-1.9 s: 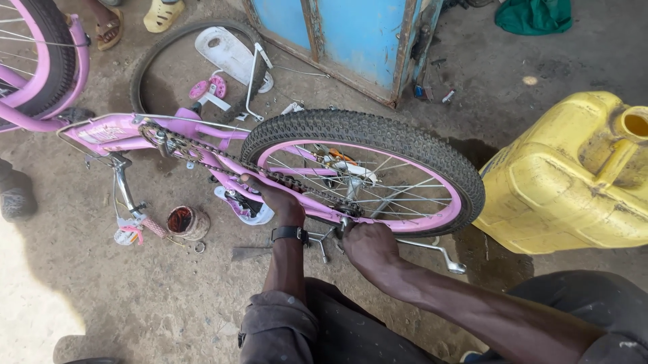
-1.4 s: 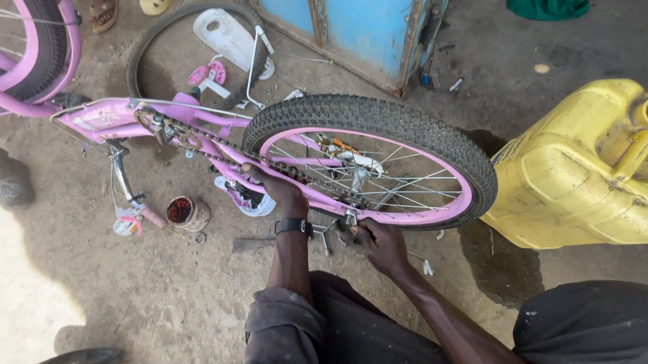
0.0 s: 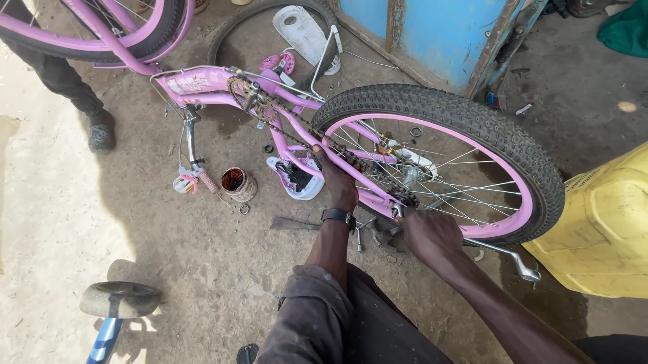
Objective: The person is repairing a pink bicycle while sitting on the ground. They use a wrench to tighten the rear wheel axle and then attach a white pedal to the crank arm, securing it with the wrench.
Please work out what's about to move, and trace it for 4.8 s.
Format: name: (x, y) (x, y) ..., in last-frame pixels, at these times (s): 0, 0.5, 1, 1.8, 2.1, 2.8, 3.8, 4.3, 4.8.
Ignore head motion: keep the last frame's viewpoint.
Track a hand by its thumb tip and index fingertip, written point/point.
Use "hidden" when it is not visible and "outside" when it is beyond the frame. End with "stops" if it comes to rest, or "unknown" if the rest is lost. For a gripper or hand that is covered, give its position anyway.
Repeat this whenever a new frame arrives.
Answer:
long silver offset ring wrench: (469, 242) (465, 252) (450, 247) (423, 220) (419, 217) (440, 239) (443, 253) (450, 255) (442, 250)
left hand: (311, 149)/(343, 152) (311, 140)/(341, 153) (312, 135)/(336, 144) (369, 174)/(354, 179) (372, 174)/(366, 184) (339, 166)/(365, 174) (331, 164)/(361, 175) (332, 165)/(362, 178) (327, 170)/(358, 185)
right hand: (412, 222)/(414, 228) (400, 226)/(406, 228) (401, 231)/(403, 237) (424, 228)/(419, 231) (425, 225)/(420, 227) (421, 232)/(425, 231) (412, 237)/(414, 241) (420, 240)/(423, 241) (418, 243)/(420, 254)

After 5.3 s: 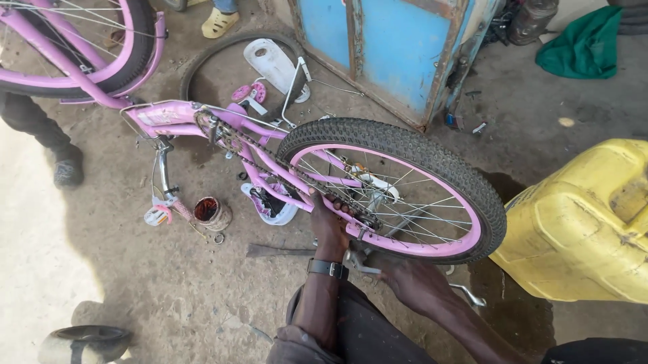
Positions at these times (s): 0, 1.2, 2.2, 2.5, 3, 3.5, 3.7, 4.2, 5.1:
long silver offset ring wrench: (419, 280) (425, 348) (425, 348) (425, 348) (401, 335) (381, 325) (375, 284) (397, 276) (407, 268)
left hand: (309, 192)/(329, 199) (317, 200)/(307, 202) (299, 207)/(301, 206) (304, 206)/(312, 205) (306, 204)/(317, 202) (316, 201)/(320, 201) (323, 193)/(340, 199) (327, 188)/(337, 199) (337, 188)/(339, 200)
right hand: (384, 278)/(375, 270) (474, 285)/(477, 300) (500, 256)/(521, 217) (484, 262)/(496, 262) (392, 333)/(385, 322) (379, 322)/(382, 322) (376, 280)/(363, 274) (401, 274)/(390, 263) (401, 263)/(399, 263)

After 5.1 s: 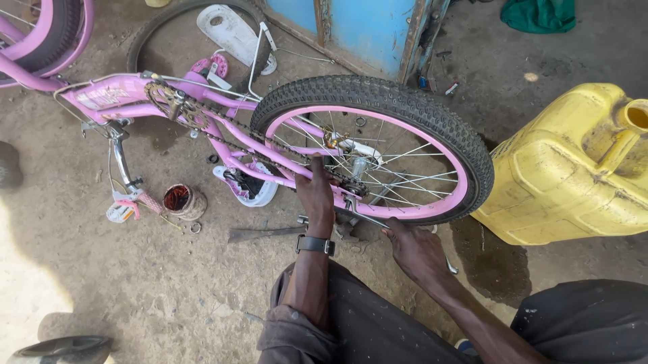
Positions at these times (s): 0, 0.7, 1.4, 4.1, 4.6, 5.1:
pink bicycle: (248, 129) (269, 128) (254, 141) hidden hidden (231, 144)
long silver offset ring wrench: (400, 235) (423, 228) (382, 203) hidden hidden hidden
left hand: (319, 157)/(321, 170) (299, 162)/(320, 169) (289, 167)/(308, 179) unknown
right hand: (390, 232)/(387, 231) (371, 214)/(370, 217) (380, 218)/(373, 217) (479, 148)/(479, 115) (476, 148)/(481, 113) (475, 152)/(479, 118)

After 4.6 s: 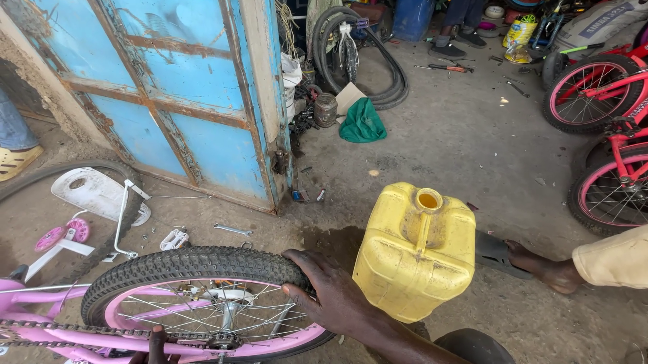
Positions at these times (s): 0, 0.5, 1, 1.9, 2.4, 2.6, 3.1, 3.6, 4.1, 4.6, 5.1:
pink bicycle: hidden (81, 329) (84, 326) (82, 331) outside (40, 352) outside (40, 361) (85, 328) (77, 333) (79, 326)
right hand: (288, 287)/(287, 254) (287, 292)/(286, 258) (288, 289)/(287, 255) (286, 292)/(286, 258) (319, 318)/(318, 282) outside outside outside outside stops

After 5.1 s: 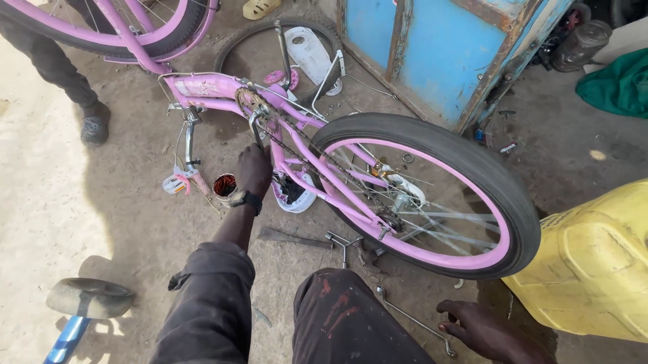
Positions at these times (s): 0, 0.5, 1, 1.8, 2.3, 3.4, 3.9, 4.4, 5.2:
pink bicycle: (304, 142) (311, 126) (289, 137) (305, 154) (309, 136) (299, 123) (303, 131) (288, 134) (305, 102)
left hand: (268, 148)/(260, 155) (293, 112)/(307, 134) (275, 143)/(289, 158) (288, 152)/(296, 165) (276, 153)/(275, 156) (462, 291)/(457, 295) (442, 288)/(436, 291) (446, 279)/(447, 280) (392, 100)/(384, 105)
right hand: (444, 327)/(441, 313) (443, 315)/(441, 304) (437, 325)/(433, 316) (427, 335)/(425, 322) unknown

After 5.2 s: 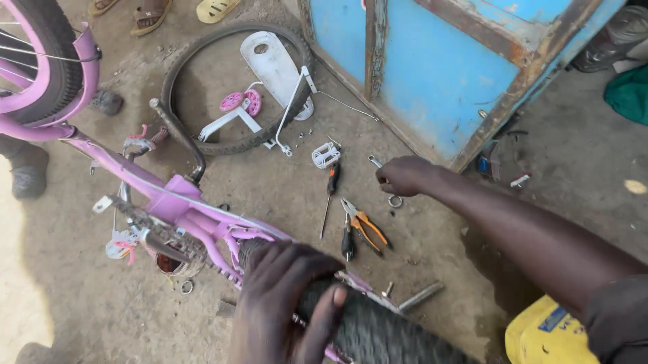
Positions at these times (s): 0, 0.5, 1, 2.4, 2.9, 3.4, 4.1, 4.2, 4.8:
pink bicycle: (233, 238) hidden hidden (271, 198) stops
white pedal: (325, 155) (346, 142) (367, 134) (191, 287) (189, 275) (173, 287) stops
screwdriver with black and orange handle: (330, 192) (346, 175) (337, 195) hidden hidden hidden hidden hidden hidden
right hand: (390, 188)/(391, 185) (348, 167)/(347, 155) (364, 134)/(372, 134) (220, 259)/(216, 255) (218, 246)/(220, 250) (215, 250)/(211, 250) (210, 252)/(208, 253) (210, 251)/(209, 253) (208, 255)/(205, 257)

